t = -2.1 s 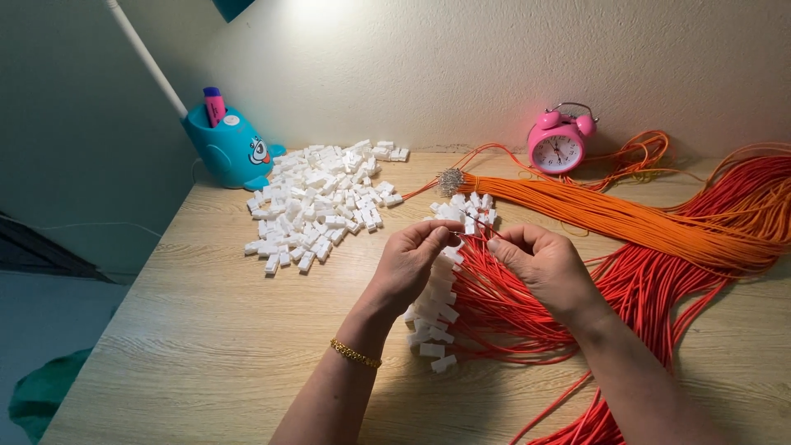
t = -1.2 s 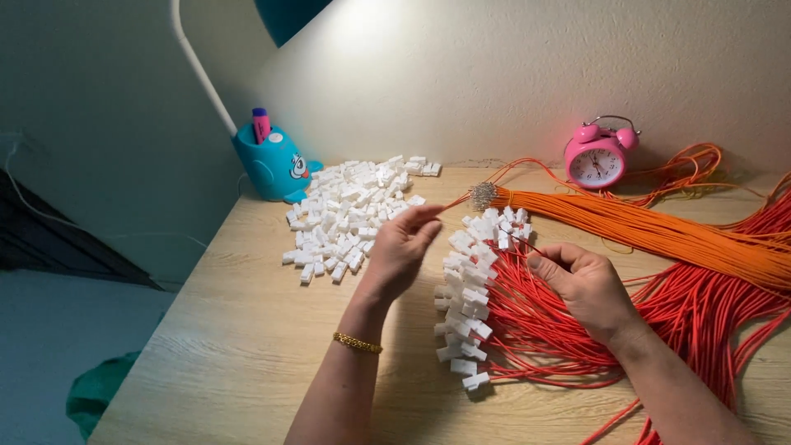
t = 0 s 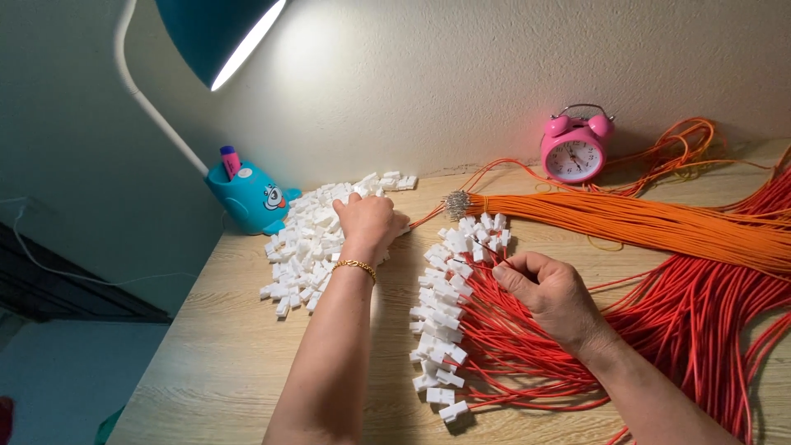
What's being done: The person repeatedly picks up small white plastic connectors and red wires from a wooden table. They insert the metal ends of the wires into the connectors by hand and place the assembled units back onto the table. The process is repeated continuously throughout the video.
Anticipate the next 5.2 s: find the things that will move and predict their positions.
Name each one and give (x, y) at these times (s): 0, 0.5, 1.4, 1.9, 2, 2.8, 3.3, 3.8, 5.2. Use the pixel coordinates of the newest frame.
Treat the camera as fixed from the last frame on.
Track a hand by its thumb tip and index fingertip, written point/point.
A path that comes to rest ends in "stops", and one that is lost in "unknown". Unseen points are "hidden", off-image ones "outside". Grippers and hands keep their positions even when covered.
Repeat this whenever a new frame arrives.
small white plastic connector: hidden (385, 211) (393, 309) (411, 253) (438, 256) (447, 268) (451, 271) (464, 276) (465, 294)
small white plastic connector: hidden hidden hidden hidden hidden (375, 298) (375, 298) (375, 298) (408, 273)
red wire with metal tip: (497, 268) (501, 266) (498, 279) (500, 270) (501, 267) (499, 276) (497, 277) (491, 283) hidden
left hand: (403, 220)/(389, 217) (396, 213)/(393, 199) (400, 320)/(402, 299) (409, 248)/(413, 229) (430, 248)/(433, 234) (438, 257)/(439, 259) (442, 258)/(445, 261) (453, 267)/(454, 264) (412, 273)/(419, 258)
right hand: (496, 268)/(496, 275) (501, 266)/(501, 268) (497, 281)/(499, 286) (501, 273)/(504, 281) (502, 271)/(505, 279) (507, 284)/(507, 286) (503, 286)/(505, 288) (497, 291)/(495, 292) (499, 274)/(500, 270)

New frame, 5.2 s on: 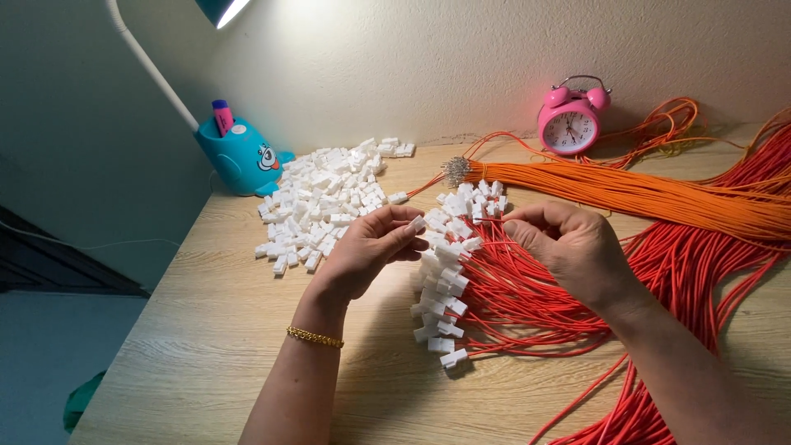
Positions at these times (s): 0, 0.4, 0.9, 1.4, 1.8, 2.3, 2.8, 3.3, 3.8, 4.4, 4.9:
small white plastic connector: (417, 224) (437, 223) (447, 229) (451, 231) (457, 234) (455, 233) (459, 232) stops
red wire with metal tip: (502, 220) (500, 226) (502, 226) (499, 229) (496, 235) (501, 233) (494, 236) stops
left hand: (417, 228)/(423, 216) (443, 238)/(439, 218) (448, 237)/(443, 214) (455, 241)/(445, 208) (462, 244)/(453, 212) (454, 239)/(447, 209) (460, 239)/(451, 211) (458, 239)/(449, 210) (460, 239)/(451, 210) (461, 242)/(453, 214) (464, 243)/(458, 215)
right hand: (506, 225)/(506, 223) (506, 228)/(501, 235) (511, 232)/(506, 231) (507, 235)/(503, 233) (501, 240)/(499, 238) (508, 239)/(502, 235) (500, 241)/(500, 237) (498, 245)/(499, 242) stops

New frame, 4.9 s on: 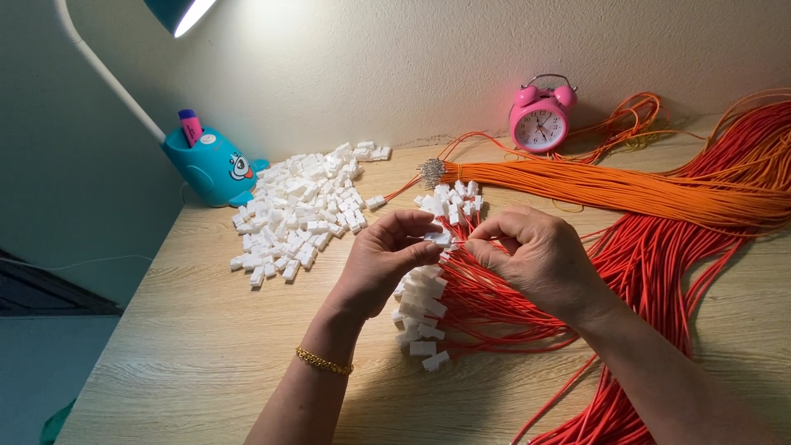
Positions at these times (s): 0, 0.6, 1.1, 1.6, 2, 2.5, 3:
left hand: (440, 246)/(433, 218) (433, 244)/(429, 217) (436, 244)/(431, 218) (444, 247)/(436, 220) (434, 242)/(430, 222) (423, 237)/(422, 216) (412, 231)/(413, 212)
right hand: (468, 245)/(468, 240) (469, 245)/(467, 243) (471, 243)/(473, 246) (465, 246)/(467, 247) (476, 255)/(472, 254) (474, 261)/(466, 256) (486, 264)/(475, 251)

